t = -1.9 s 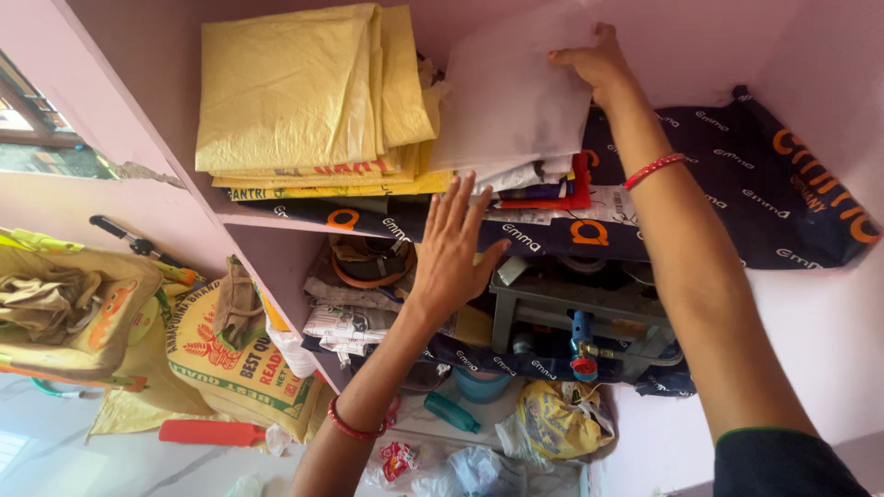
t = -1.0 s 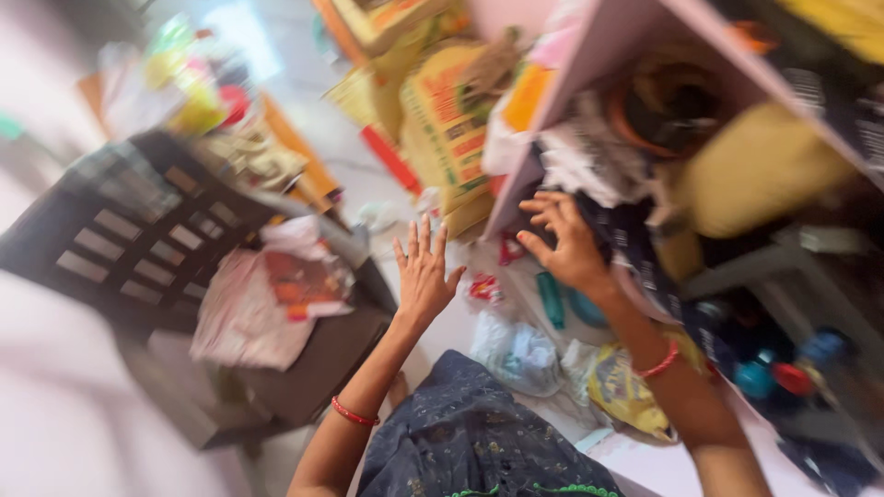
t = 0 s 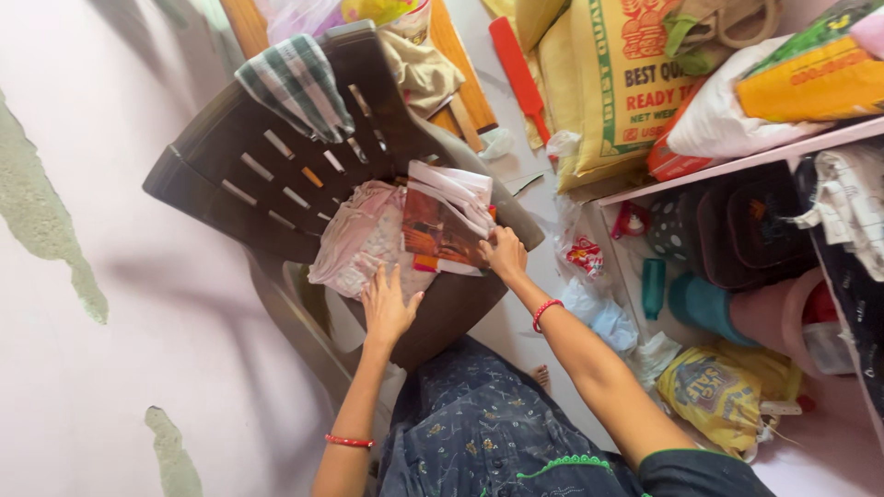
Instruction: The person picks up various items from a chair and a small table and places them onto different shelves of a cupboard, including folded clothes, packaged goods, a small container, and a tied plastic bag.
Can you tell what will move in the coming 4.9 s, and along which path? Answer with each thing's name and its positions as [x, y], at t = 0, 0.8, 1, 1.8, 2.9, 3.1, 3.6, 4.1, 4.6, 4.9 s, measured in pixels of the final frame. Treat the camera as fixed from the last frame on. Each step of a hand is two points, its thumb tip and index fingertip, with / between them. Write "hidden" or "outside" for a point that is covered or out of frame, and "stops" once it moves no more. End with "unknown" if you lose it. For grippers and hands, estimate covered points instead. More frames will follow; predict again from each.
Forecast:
maroon and white picture-printed shopping bag: [446, 218] [491, 157] [581, 247] outside outside outside outside outside outside outside
left hand: [421, 295]/[394, 266] [515, 267]/[440, 224] [597, 271]/[556, 214] outside outside outside outside outside outside outside
right hand: [480, 244]/[489, 238] [577, 158]/[578, 165] [699, 202]/[693, 201] outside outside outside outside outside outside outside

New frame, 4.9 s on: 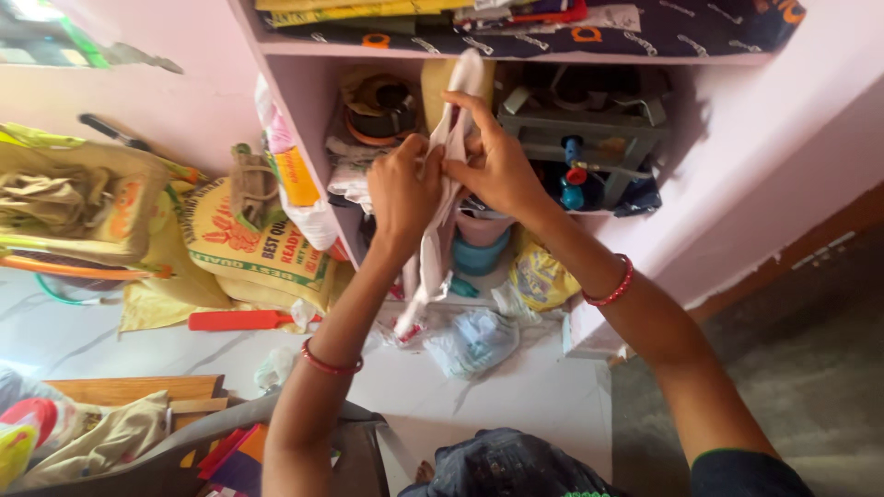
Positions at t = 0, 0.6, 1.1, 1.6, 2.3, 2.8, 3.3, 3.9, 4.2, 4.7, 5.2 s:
maroon and white picture-printed shopping bag: [439, 200] [443, 210] [450, 260] [458, 170] [564, 2] outside outside outside outside outside outside
left hand: [436, 144]/[424, 154] [425, 268]/[403, 207] [408, 263]/[416, 257] [359, 189]/[358, 174] [469, 22]/[472, 18] outside outside outside outside outside [502, 71]/[486, 35]
right hand: [450, 168]/[451, 99] [450, 91]/[453, 77] [455, 243]/[414, 169] [506, 197]/[491, 161] [691, 37]/[632, 36] outside outside outside outside outside outside

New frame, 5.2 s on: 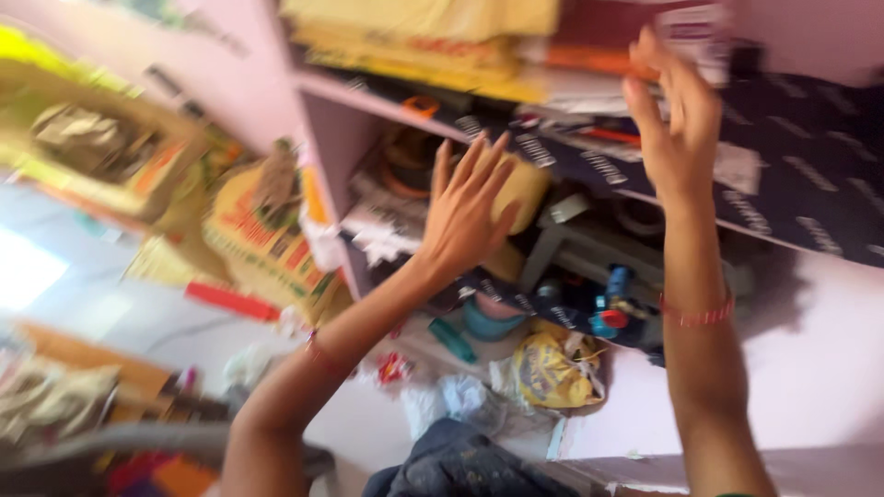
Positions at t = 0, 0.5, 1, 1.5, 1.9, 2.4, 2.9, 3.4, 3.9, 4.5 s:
pink, purple and orange shopping bag: [145, 476] [145, 476] outside [183, 477] outside outside [258, 429] [317, 396] [406, 357] [439, 359]
left hand: [510, 204]/[502, 161] [236, 452]/[187, 443] outside outside outside outside [189, 444]/[194, 442] [299, 360]/[297, 345] [360, 309]/[374, 302] [475, 299]/[489, 263]
right hand: [622, 91]/[631, 56] [256, 341]/[250, 341] [165, 457]/[162, 447] [218, 435]/[206, 415] [190, 481]/[184, 471] [141, 475]/[126, 475] [307, 374]/[307, 371] [444, 363]/[442, 338] [513, 348]/[512, 332] [524, 328]/[512, 313]

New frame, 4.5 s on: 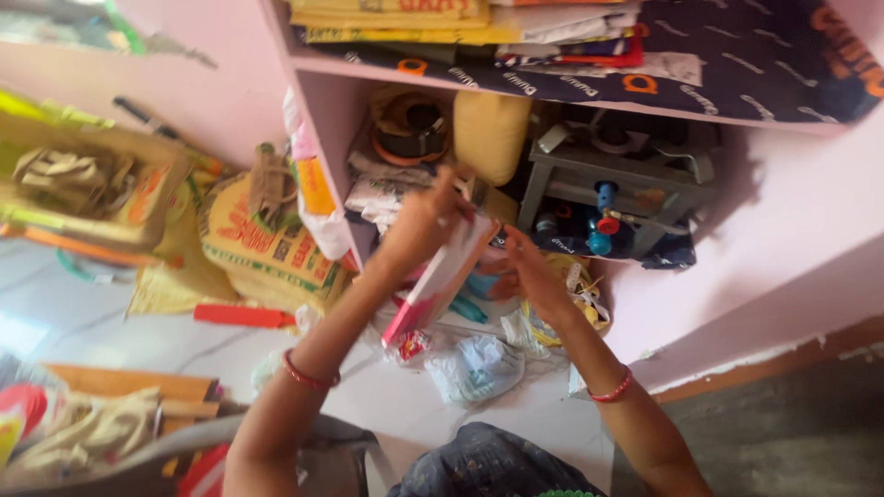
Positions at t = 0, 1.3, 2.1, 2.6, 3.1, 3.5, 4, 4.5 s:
pink, purple and orange shopping bag: [442, 276] outside outside stops
red and orange CMR plastic bag: [204, 474] [204, 474] [204, 474] [204, 474] [204, 474] [262, 455] [223, 486] [278, 382]
left hand: [463, 215]/[470, 180] [550, 88]/[557, 45] [466, 144]/[452, 93] [300, 447]/[257, 439] outside outside outside [234, 437]/[246, 414]
right hand: [513, 247]/[502, 240] outside [501, 45]/outside [318, 348]/[298, 330] [275, 428]/[263, 425] [280, 429]/[271, 424] [232, 454]/[227, 457] [316, 322]/[330, 340]

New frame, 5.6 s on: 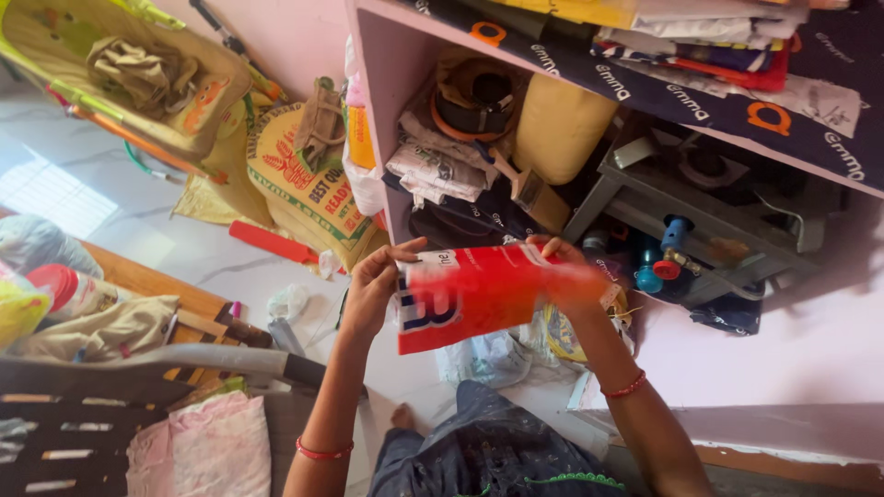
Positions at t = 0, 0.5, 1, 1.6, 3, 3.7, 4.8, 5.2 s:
red and orange CMR plastic bag: [483, 293] [525, 246] [686, 139] outside hidden hidden hidden hidden
pale pink printed cloth bag: [204, 449] [204, 449] [204, 449] [204, 449] [204, 449] [204, 416] [220, 339] [316, 218]
left hand: [399, 264]/[410, 257] [448, 221]/[449, 211] [587, 186]/[564, 142] [604, 126]/[607, 68] [269, 421]/[227, 434] [228, 428]/[194, 439] [271, 408]/[265, 418] [280, 380]/[279, 387]
right hand: [546, 256]/[546, 244] [622, 211]/[599, 191] [666, 206]/[727, 178] outside [260, 361]/[248, 357] [279, 384]/[278, 381] [282, 270]/[278, 276] [298, 169]/[282, 160]

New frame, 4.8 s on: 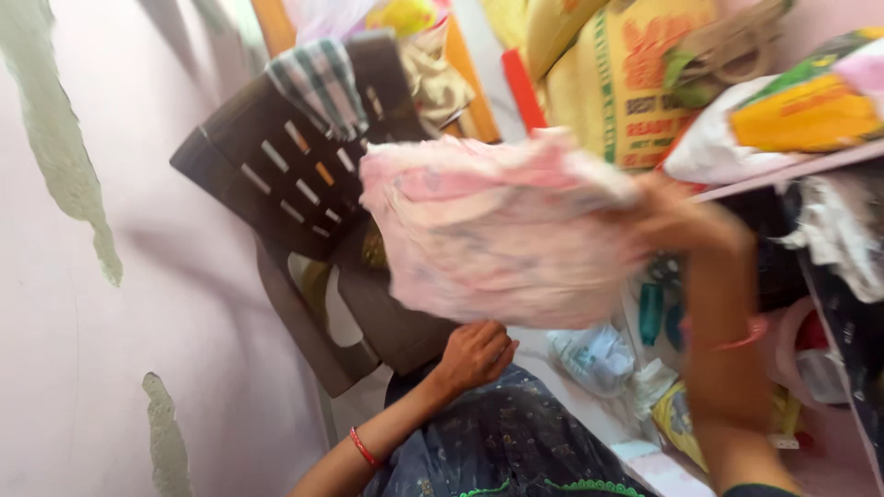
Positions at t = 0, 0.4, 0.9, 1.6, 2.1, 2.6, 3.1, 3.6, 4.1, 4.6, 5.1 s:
pale pink printed cloth bag: [504, 232] [742, 253] [823, 270] outside [742, 334] [826, 462] [821, 455] outside outside outside outside
left hand: [512, 338]/[501, 341] [552, 335]/[543, 337] [667, 444]/[662, 435] [663, 288]/[675, 294] [723, 255]/[721, 261] [817, 404]/[789, 325] [756, 345]/[757, 360] [835, 395]/[848, 427] outside outside outside
right hand: [600, 230]/[585, 228] [772, 192]/[758, 166] outside outside [827, 430]/[797, 405] [787, 428]/[751, 392] [810, 444]/[774, 402] outside outside outside outside

